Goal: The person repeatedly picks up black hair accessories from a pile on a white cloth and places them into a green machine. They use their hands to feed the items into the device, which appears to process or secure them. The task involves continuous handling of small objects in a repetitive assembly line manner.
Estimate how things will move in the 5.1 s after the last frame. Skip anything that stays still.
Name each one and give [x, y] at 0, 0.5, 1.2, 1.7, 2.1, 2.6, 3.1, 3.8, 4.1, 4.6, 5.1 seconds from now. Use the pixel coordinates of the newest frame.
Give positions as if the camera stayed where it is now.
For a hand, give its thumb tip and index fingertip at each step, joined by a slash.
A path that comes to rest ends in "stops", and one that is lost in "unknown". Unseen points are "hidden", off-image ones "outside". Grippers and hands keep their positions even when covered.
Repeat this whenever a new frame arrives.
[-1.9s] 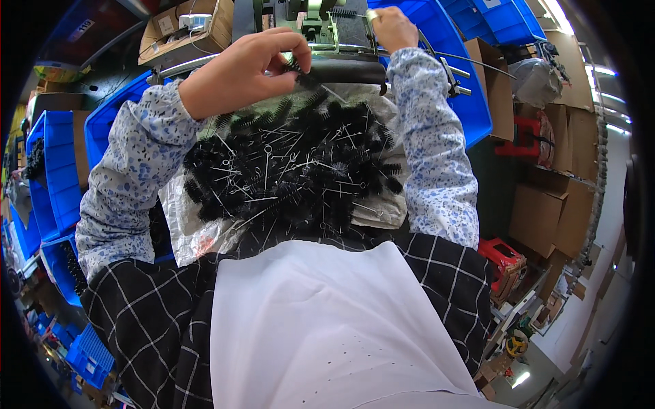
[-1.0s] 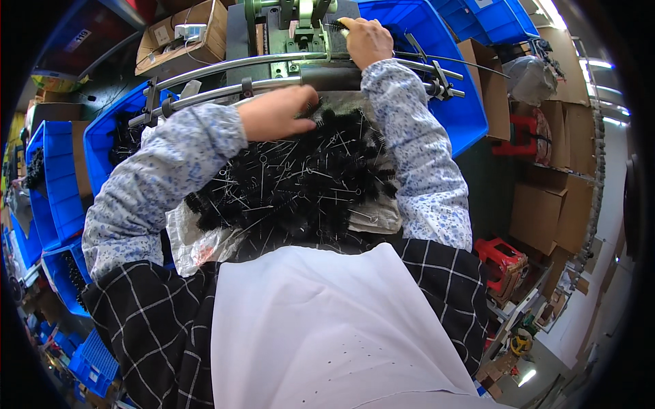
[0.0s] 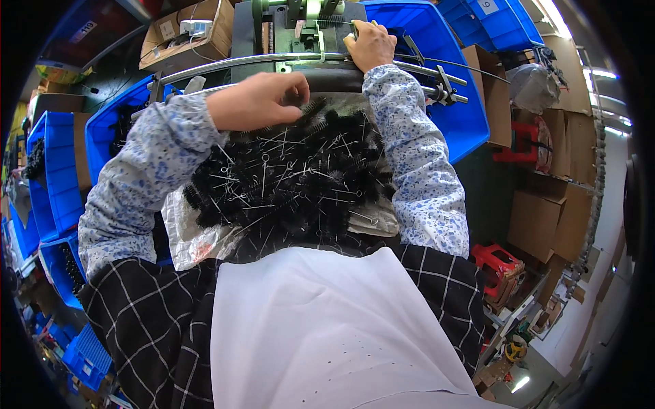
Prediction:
black bristle brush with wire stem: [295, 98] [288, 80] [326, 56] [339, 24] [335, 20] [338, 20] [323, 19] hidden hidden hidden hidden
black bristle brush with wire stem: hidden hidden hidden hidden hidden hidden [335, 105] [331, 85] [325, 50] [339, 22] [335, 18]
black bristle brush with wire stem: hidden hidden hidden hidden hidden hidden hidden hidden hidden [358, 120] [346, 109]
left hand: [296, 114]/[302, 98] [286, 94]/[293, 79] [327, 67]/[336, 49] [322, 121]/[346, 99] [318, 134]/[337, 109] [311, 134]/[324, 113] [323, 111]/[328, 96] [317, 87]/[326, 72] [324, 59]/[326, 35] [330, 140]/[349, 126] [315, 129]/[319, 119]
right hand: [348, 34]/[355, 24] [338, 31]/[345, 26] [371, 39]/[364, 29] [352, 28]/[349, 20] [348, 25]/[343, 18] [355, 35]/[364, 22] [322, 30]/[328, 22] [397, 21]/[396, 16] [337, 59]/[330, 45] [353, 27]/[347, 17] [342, 26]/[339, 12]

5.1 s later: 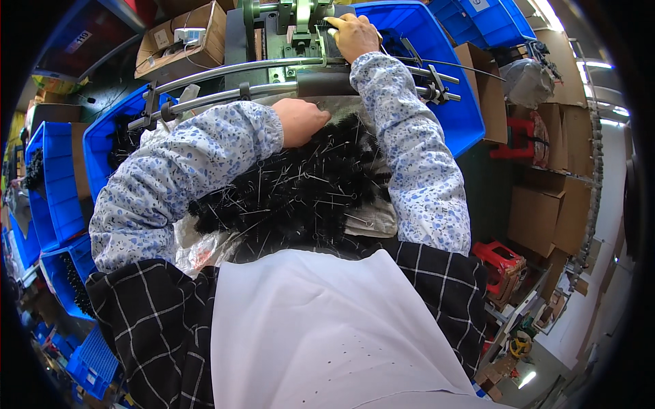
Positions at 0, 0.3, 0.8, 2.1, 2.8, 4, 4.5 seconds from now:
black bristle brush with wire stem: [339, 113] [330, 106] [310, 90] [329, 28] [333, 27] hidden hidden
black bristle brush with wire stem: hidden hidden hidden [326, 132] [316, 120] [312, 78] [335, 30]
left hand: [309, 134]/[314, 124] [309, 122]/[312, 113] [310, 102]/[321, 87] [314, 142]/[323, 122] [315, 135]/[314, 123] [309, 82]/[317, 70] [318, 112]/[331, 90]
right hand: [334, 32]/[331, 19] [345, 39]/[353, 27] [325, 35]/[333, 31] [345, 32]/[341, 23] [346, 39]/[355, 25] [388, 27]/[389, 16] [348, 35]/[346, 27]

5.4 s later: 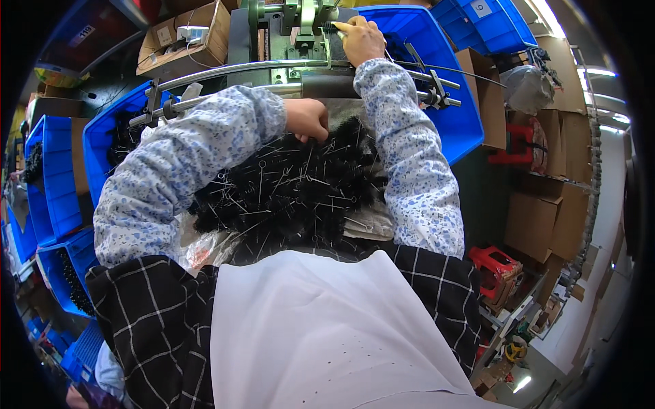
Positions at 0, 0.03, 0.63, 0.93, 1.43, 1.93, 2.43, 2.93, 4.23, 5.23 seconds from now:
black bristle brush with wire stem: [333, 28] [332, 28] [333, 31] [333, 32] [379, 27] hidden hidden hidden hidden hidden
black bristle brush with wire stem: hidden hidden [308, 100] [306, 85] [309, 79] [309, 69] [333, 32] [332, 29] hidden hidden
black bristle brush with wire stem: hidden hidden hidden hidden hidden hidden hidden [308, 140] [314, 100] [333, 32]
left hand: [321, 140]/[317, 133] [319, 141]/[316, 135] [315, 117]/[315, 107] [310, 99]/[316, 87] [303, 80]/[315, 67] [310, 71]/[311, 59] [295, 142]/[304, 125] [293, 145]/[309, 124] [312, 110]/[327, 97] [304, 157]/[319, 141]
right hand: [342, 35]/[340, 24] [342, 35]/[340, 23] [319, 38]/[326, 34] [337, 39]/[345, 34] [397, 27]/[394, 22] [319, 68]/[308, 69] [348, 39]/[342, 29] [341, 35]/[343, 24] [393, 34]/[391, 26] [344, 37]/[340, 27]

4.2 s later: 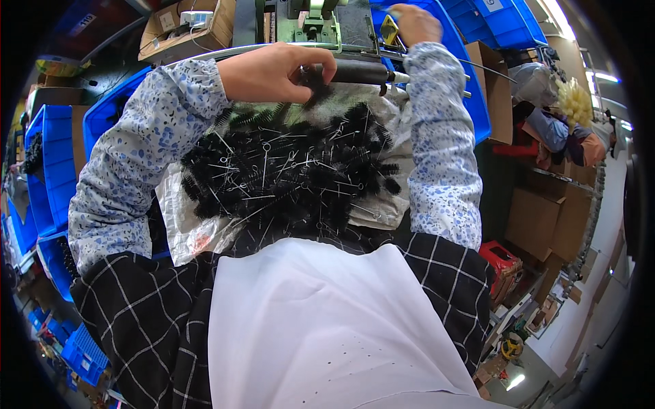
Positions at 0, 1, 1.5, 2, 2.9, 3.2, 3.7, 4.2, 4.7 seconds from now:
black bristle brush with wire stem: [313, 81] [337, 11] [341, 9] hidden hidden hidden hidden hidden hidden
black bristle brush with wire stem: hidden hidden [319, 132] [313, 127] [333, 53] [309, 57] [344, 14] [342, 11] [339, 13]
black bristle brush with wire stem: hidden hidden hidden hidden hidden hidden hidden [298, 127] [299, 112]
left hand: [311, 91]/[328, 77] [304, 143]/[320, 126] [301, 145]/[321, 124] [291, 140]/[317, 120] [329, 65]/[337, 46] [313, 68]/[305, 39] [294, 143]/[303, 121] [285, 138]/[305, 111] [285, 131]/[307, 103]
right hand: [402, 16]/[400, 9] [349, 17]/[345, 7] [358, 26]/[364, 14] [329, 19]/[337, 12] [348, 45]/[334, 41] [328, 57]/[322, 53] [365, 18]/[356, 7] [358, 15]/[350, 7] [353, 29]/[361, 18]

